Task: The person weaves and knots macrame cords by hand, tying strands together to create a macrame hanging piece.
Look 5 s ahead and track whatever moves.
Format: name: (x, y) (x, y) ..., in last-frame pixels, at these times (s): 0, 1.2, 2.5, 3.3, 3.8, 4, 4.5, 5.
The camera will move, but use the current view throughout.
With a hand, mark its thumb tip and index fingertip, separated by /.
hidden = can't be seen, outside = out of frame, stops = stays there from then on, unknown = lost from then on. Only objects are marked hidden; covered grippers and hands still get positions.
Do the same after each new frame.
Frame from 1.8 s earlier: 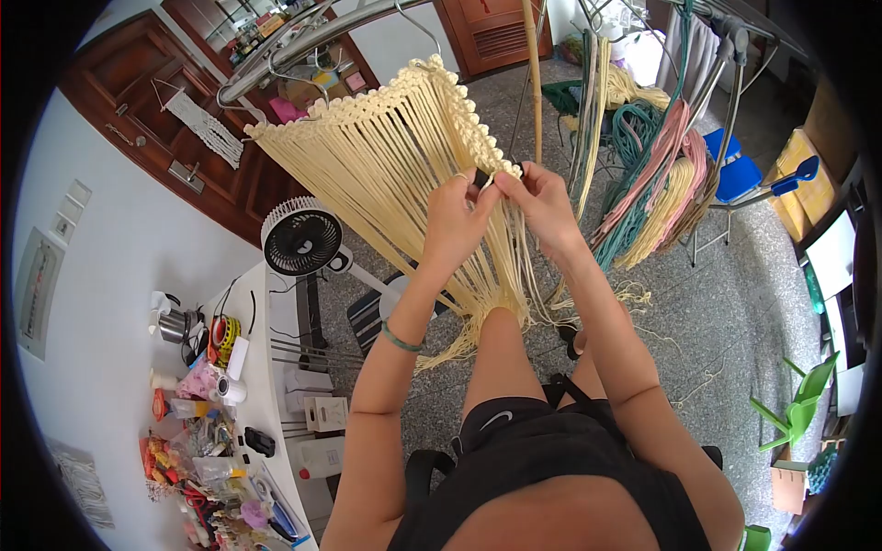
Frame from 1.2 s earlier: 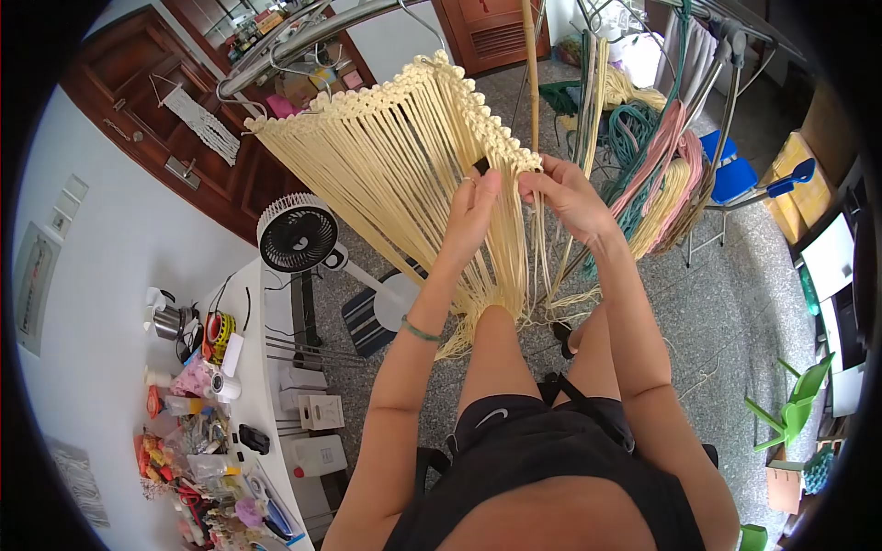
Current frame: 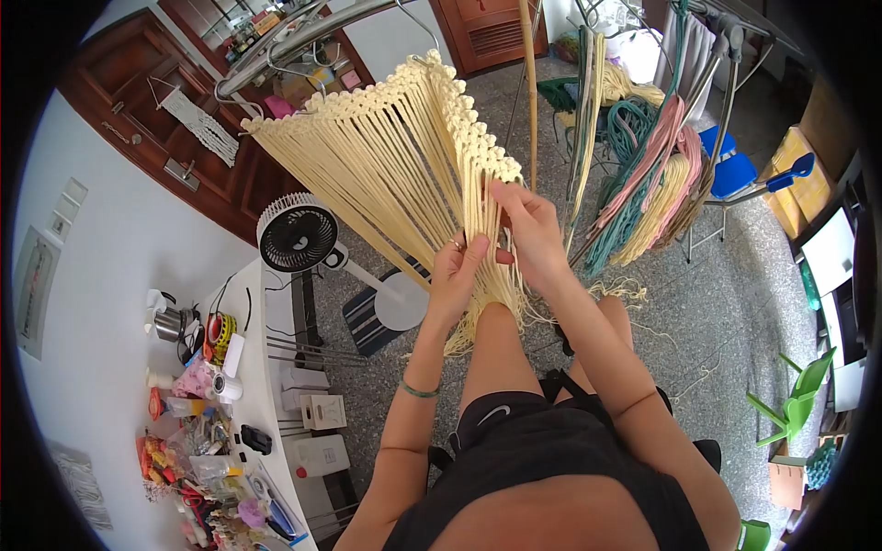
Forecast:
left hand: (478, 236)/(494, 228) (494, 183)/(499, 192) (451, 187)/(438, 178) (490, 191)/(481, 195) (151, 224)/(148, 216) (79, 313)/(79, 310) (99, 387)/(101, 390) (470, 215)/(468, 199)
right hand: (498, 187)/(488, 207) (508, 219)/(500, 231) (510, 215)/(503, 217) (506, 193)/(508, 210) (508, 184)/(508, 193) (523, 176)/(524, 185) (530, 164)/(529, 173) (507, 186)/(496, 198)

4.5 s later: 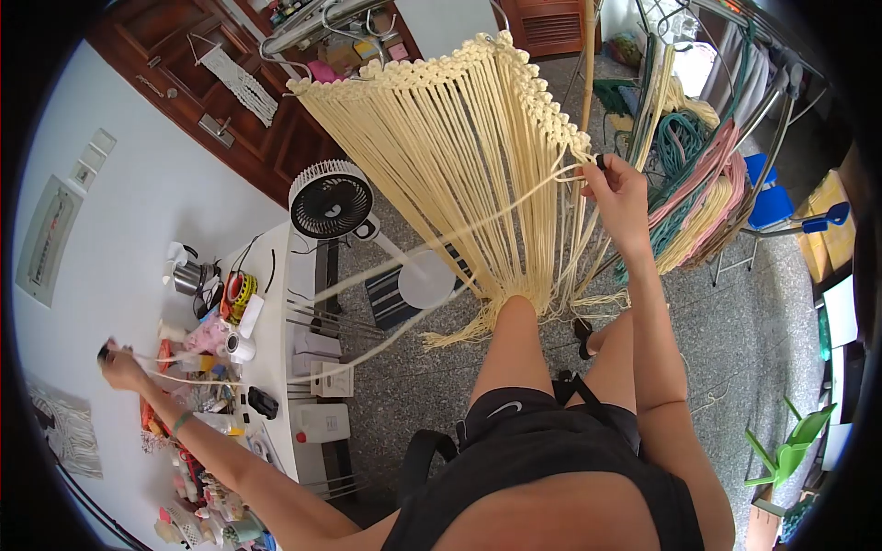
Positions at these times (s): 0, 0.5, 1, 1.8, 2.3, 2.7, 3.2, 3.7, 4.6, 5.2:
left hand: (108, 338)/(110, 341) (521, 209)/(521, 191) (521, 167)/(537, 181) (519, 133)/(507, 148) (544, 140)/(528, 152) (533, 132)/(515, 147) (543, 175)/(533, 176) (544, 179)/(532, 190) (559, 164)/(557, 174) (547, 159)/(548, 177)
right hand: (588, 165)/(585, 175) (565, 186)/(551, 196) (578, 186)/(580, 200) (583, 244)/(580, 275) (553, 170)/(546, 201) (555, 178)/(549, 201) (552, 159)/(548, 166) (554, 160)/(555, 164) (553, 184)/(548, 197) (571, 181)/(564, 199)

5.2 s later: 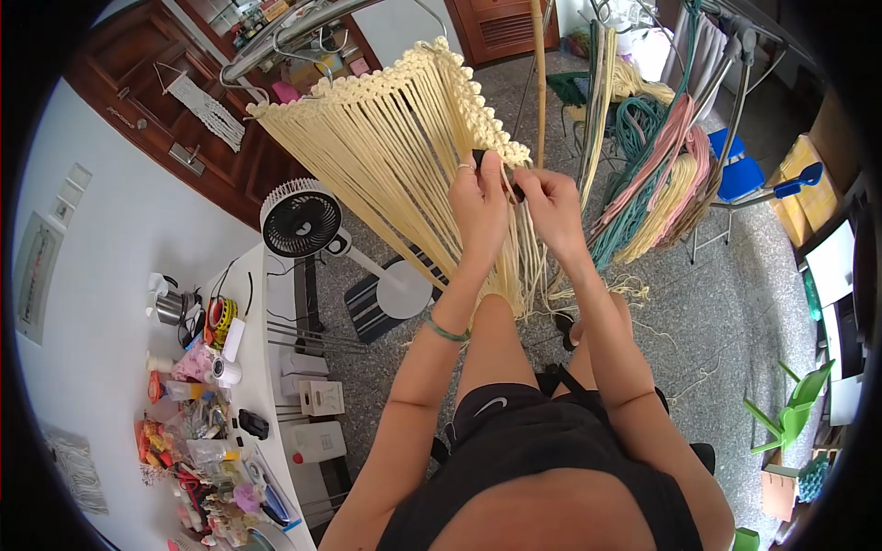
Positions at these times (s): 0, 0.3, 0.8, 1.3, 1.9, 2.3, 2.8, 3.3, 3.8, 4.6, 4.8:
cream macrame hanging piece: (419, 163) (416, 161) (418, 161) (418, 161) (401, 170) (403, 170) (412, 158) (420, 155) (412, 159) stops
left hand: (493, 153)/(497, 171) (481, 155)/(485, 175) (475, 139)/(468, 163) (488, 198)/(488, 197) (485, 201)/(482, 200) (475, 173)/(465, 182) (503, 178)/(486, 156) (498, 177)/(481, 168) (475, 172)/(465, 165) (477, 191)/(489, 181) (478, 188)/(469, 181)
right hand: (520, 172)/(516, 191) (507, 176)/(512, 199) (522, 176)/(511, 185) (529, 221)/(526, 230) (508, 184)/(511, 186) (512, 190)/(506, 201) (511, 188)/(522, 177) (726, 258)/(740, 244) (805, 409)/(792, 409) (515, 201)/(512, 207) (514, 188)/(520, 197)

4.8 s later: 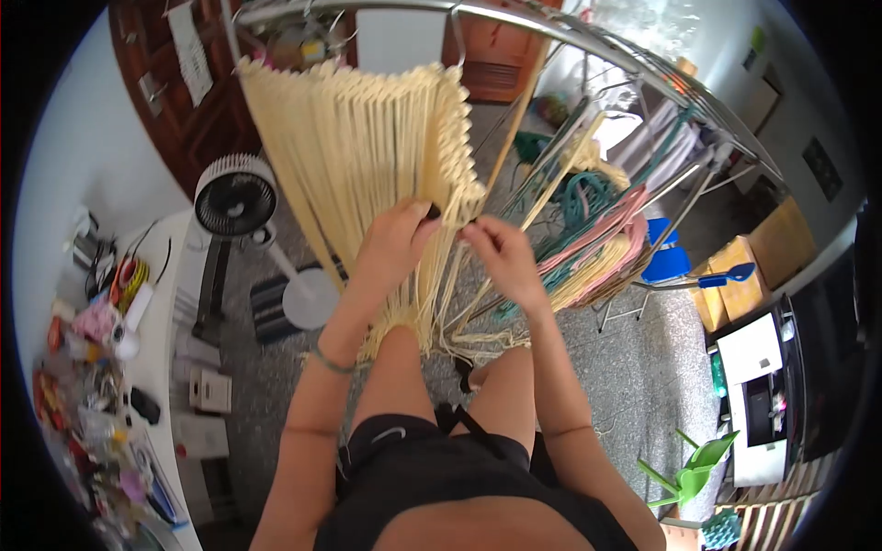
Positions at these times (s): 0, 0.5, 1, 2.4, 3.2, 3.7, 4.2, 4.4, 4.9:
cream macrame hanging piece: (380, 172) (356, 199) (410, 169) (438, 158) (441, 166) (454, 181) (450, 176) (464, 176) (456, 180)
left hand: (434, 222)/(427, 213) (435, 179)/(428, 181) (446, 190)/(436, 195) (416, 150)/(436, 169) (446, 182)/(435, 195) (477, 204)/(468, 219) (475, 203)/(469, 216) (466, 195)/(465, 213) (472, 194)/(471, 209)
right hand: (468, 231)/(471, 240) (474, 229)/(487, 257) (467, 215)/(447, 233) (461, 186)/(454, 208) (470, 215)/(461, 224) (461, 233)/(458, 252) (455, 236)/(454, 255) (490, 233)/(506, 230) (466, 225)/(460, 233)

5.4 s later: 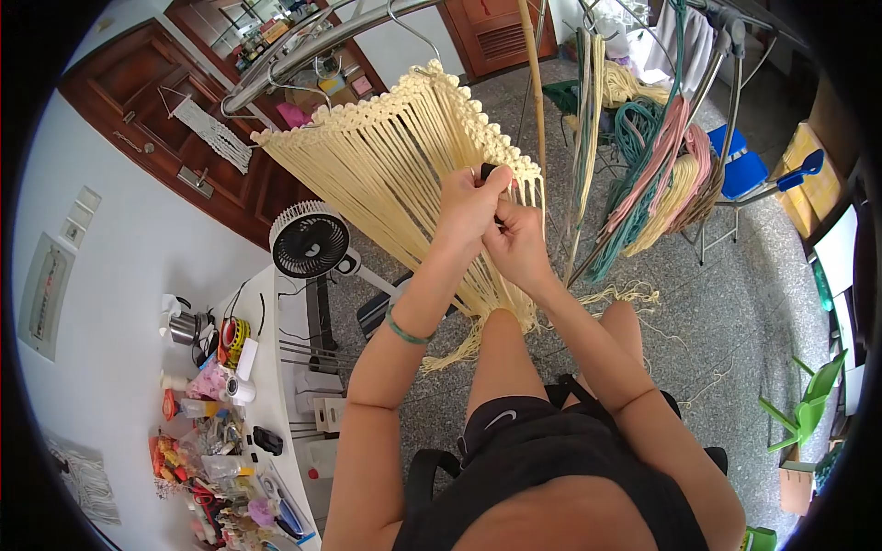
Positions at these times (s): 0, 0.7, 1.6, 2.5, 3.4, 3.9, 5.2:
cream macrame hanging piece: (427, 179) (426, 179) (432, 185) (481, 272) stops
bunch of long loose cream cords: hidden hidden (569, 116) (569, 116) (594, 146) (603, 153) (689, 321)
left hand: (504, 174)/(503, 194) (510, 174)/(515, 182) outside (240, 526)/(225, 461) (262, 460)/(257, 388) (283, 415)/(295, 340) (600, 313)/(609, 324)
right hand: (477, 218)/(482, 226) (532, 157)/(527, 168) (516, 154)/(508, 130) (584, 50)/(613, 58) (626, 22)/(629, 41) (624, 16)/(635, 29) unknown

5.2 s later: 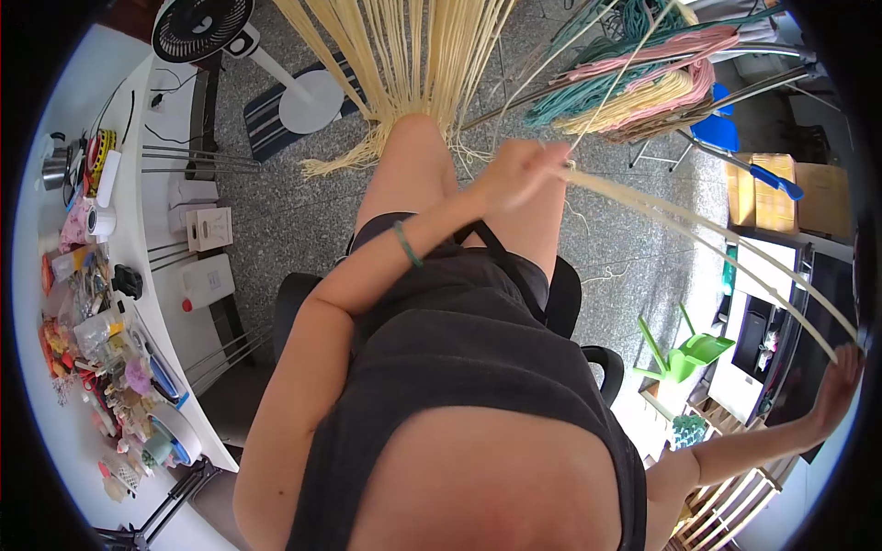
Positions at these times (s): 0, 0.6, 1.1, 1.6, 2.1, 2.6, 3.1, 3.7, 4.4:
bunch of long loose cream cords: (675, 218) (588, 178) (577, 238) (586, 256) (588, 264) (592, 243) (588, 276) (601, 304) (588, 245)
left hand: (560, 150)/(560, 169) (446, 55)/(443, 63) (446, 91)/(431, 73) (509, 140)/(513, 128) (517, 196)/(520, 191) (497, 92)/(492, 99) (441, 73)/(431, 76) (554, 236)/(558, 231) (600, 218)/(601, 206)

